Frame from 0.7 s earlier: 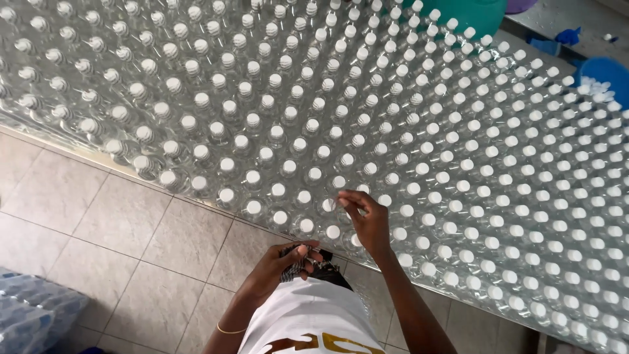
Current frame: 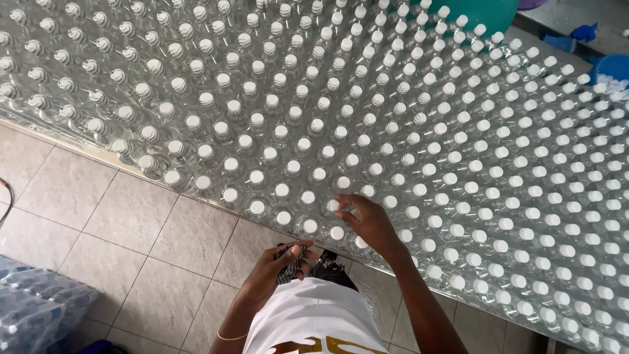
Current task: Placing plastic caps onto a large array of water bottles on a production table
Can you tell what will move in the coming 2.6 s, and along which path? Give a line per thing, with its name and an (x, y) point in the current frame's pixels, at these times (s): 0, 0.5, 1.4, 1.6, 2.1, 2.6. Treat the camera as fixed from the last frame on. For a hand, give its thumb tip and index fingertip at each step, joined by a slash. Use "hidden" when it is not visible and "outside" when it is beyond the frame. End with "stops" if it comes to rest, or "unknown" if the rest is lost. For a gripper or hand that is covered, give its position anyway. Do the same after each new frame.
bunch of clear printed cap seals: (291, 265) (294, 270) (300, 268) (297, 269) (299, 267) (305, 272)
left hand: (300, 248)/(314, 252) (301, 253)/(318, 247) (310, 254)/(323, 252) (306, 254)/(320, 251) (309, 251)/(322, 249) (317, 261)/(332, 260)
right hand: (337, 215)/(335, 199) (341, 220)/(340, 205) (341, 232)/(335, 225) (343, 230)/(337, 220) (336, 243)/(335, 223) (328, 271)/(328, 251)

